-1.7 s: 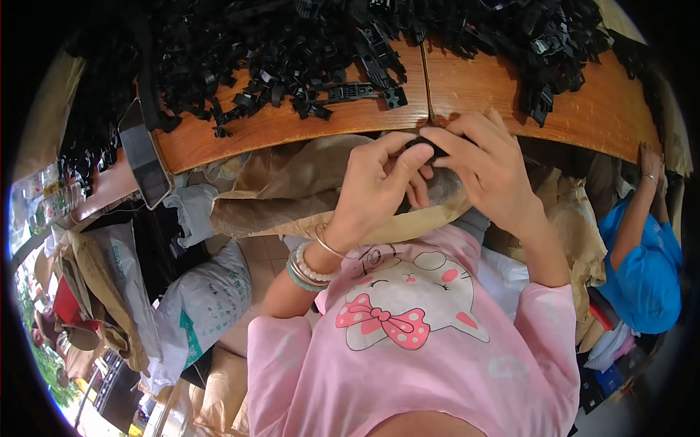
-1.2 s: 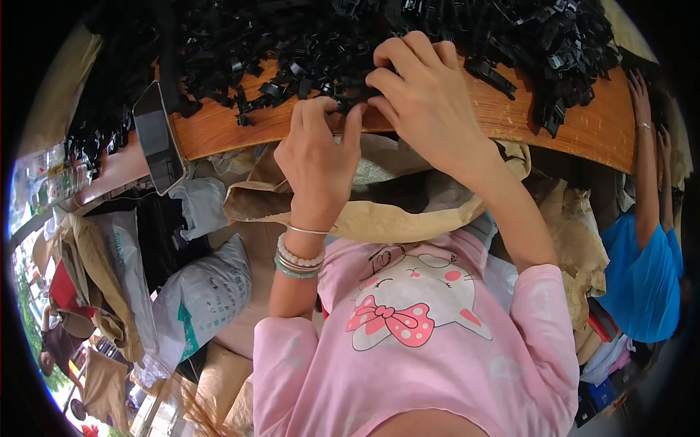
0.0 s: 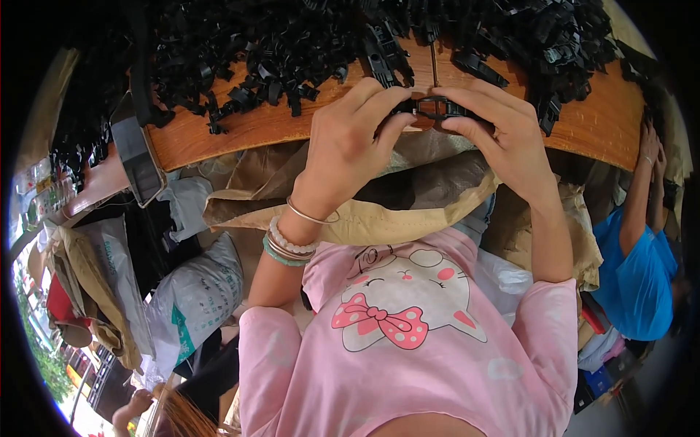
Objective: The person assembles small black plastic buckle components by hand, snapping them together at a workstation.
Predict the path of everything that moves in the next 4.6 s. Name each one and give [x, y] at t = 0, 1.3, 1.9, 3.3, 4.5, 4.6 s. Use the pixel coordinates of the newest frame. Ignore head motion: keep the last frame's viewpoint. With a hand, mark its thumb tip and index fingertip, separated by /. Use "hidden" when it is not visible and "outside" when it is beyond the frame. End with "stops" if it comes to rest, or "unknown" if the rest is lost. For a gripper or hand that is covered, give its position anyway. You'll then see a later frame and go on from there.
black buckle lever with wire loop: [446, 108] [443, 153] hidden hidden hidden hidden
small black plastic clip: [406, 107] [421, 149] hidden hidden hidden hidden
black buckle lever with wire loop: [480, 69] [480, 69] hidden [489, 63] [435, 100] [435, 103]
left hand: [406, 119]/[405, 96] [423, 156]/[434, 159] [288, 110]/[286, 103] [395, 110]/[396, 90] [401, 117]/[404, 93] [402, 121]/[405, 97]
right hand: [448, 127]/[443, 93] [442, 167]/[430, 133] [453, 83]/[445, 56] [519, 68]/[505, 28] [444, 115]/[433, 83] [442, 117]/[438, 88]

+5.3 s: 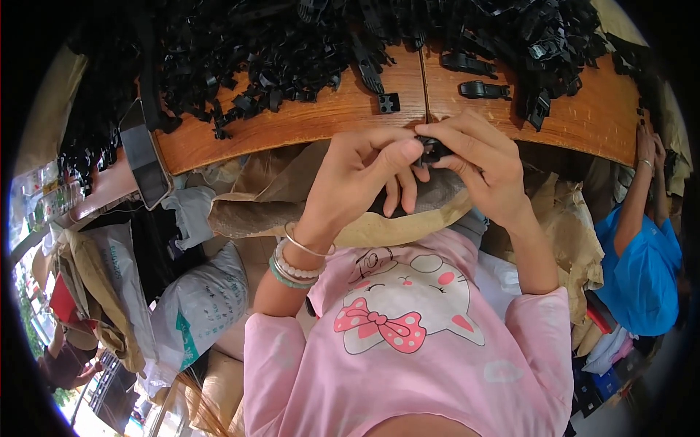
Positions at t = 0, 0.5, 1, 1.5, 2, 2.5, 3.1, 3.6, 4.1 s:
black buckle lever with wire loop: [436, 150] [424, 170] [421, 165] hidden hidden hidden hidden hidden hidden
small black plastic clip: [423, 149] [408, 167] [406, 160] hidden hidden hidden hidden hidden hidden
black buckle lever with wire loop: hidden hidden hidden hidden [378, 1] outside [430, 103] [420, 106] [436, 140]
small black plastic clip: hidden hidden hidden [316, 101] [322, 116] [361, 104] [394, 107] [395, 110] [422, 139]
left hand: [414, 143]/[423, 164] [411, 168]/[423, 178] [422, 163]/[423, 172] [321, 110]/[311, 94] [329, 117]/[310, 116] [361, 114]/[352, 94] [395, 118]/[392, 96] [396, 122]/[395, 99] [409, 136]/[418, 141]
right hand: [440, 157]/[426, 125] [433, 184]/[418, 147] [435, 179]/[424, 147] [447, 54]/[440, 31] [407, 25]/[387, 12] outside [437, 116]/[428, 88] [432, 122]/[423, 95] [441, 148]/[425, 118]

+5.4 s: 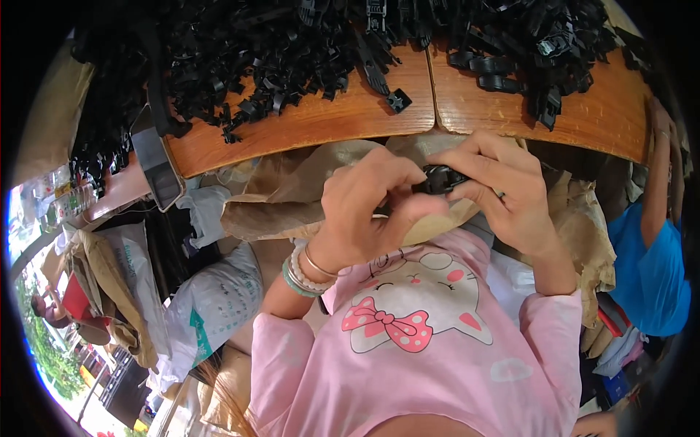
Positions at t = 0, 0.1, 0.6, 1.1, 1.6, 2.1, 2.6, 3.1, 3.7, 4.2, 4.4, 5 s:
black buckle lever with wire loop: [446, 178] [446, 184] [445, 185] [460, 182] [443, 191] [441, 245] [419, 291] [418, 229] hidden hidden hidden hidden
small black plastic clip: [429, 179] [431, 183] [423, 191] [436, 187] [428, 193] [430, 246] [410, 292] hidden hidden hidden hidden hidden
black buckle lever with wire loop: hidden hidden hidden hidden hidden hidden hidden hidden [458, 18] [445, 30] [437, 29] [434, 71]
small black plastic clip: hidden hidden hidden hidden hidden hidden hidden hidden hidden [347, 102] [402, 93] [410, 121]
left hand: [441, 199]/[419, 174] [433, 204]/[416, 182] [423, 208]/[416, 196] [436, 202]/[419, 200] [428, 198]/[415, 187] [421, 261]/[423, 237] [409, 304]/[403, 299] [421, 237]/[415, 244] [354, 101]/[335, 97] [361, 109]/[341, 103] [412, 104]/[394, 94] [424, 127]/[406, 107]
right hand: [455, 184]/[439, 154] [460, 191]/[441, 159] [456, 197]/[436, 172] [470, 195]/[448, 172] [458, 206]/[446, 181] [449, 260]/[440, 240] [430, 301]/[418, 282] [437, 250]/[429, 224] [476, 34]/[466, 9] [474, 31]/[450, 2] [452, 36]/[437, 4] [447, 85]/[445, 58]

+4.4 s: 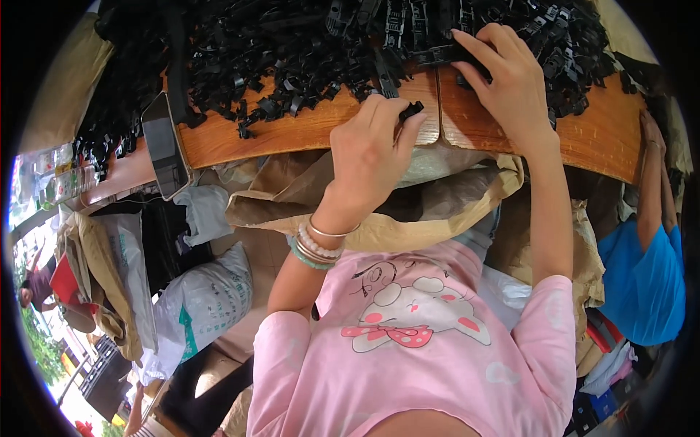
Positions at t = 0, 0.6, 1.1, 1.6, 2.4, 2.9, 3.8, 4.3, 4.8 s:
black buckle lever with wire loop: [448, 52] [441, 92] [459, 126] [445, 133] [441, 132] [434, 130] [440, 176] [433, 175] hidden
small black plastic clip: [411, 110] [416, 137] [402, 129] [405, 134] [405, 132] [411, 130] [420, 179] [412, 175] hidden
left hand: [419, 121]/[404, 111] [428, 143]/[413, 124] [409, 143]/[401, 120] [409, 147]/[406, 124] [405, 144]/[404, 120] [411, 139]/[415, 117] [431, 190]/[438, 193] [430, 180]/[432, 179] [368, 108]/[369, 93]
right hand: [461, 60]/[451, 30] [453, 106]/[454, 80] [456, 135]/[456, 116] [449, 150]/[444, 120] [448, 148]/[442, 116] [450, 143]/[440, 117] [451, 184]/[435, 157] [445, 193]/[426, 163] [464, 63]/[445, 31]

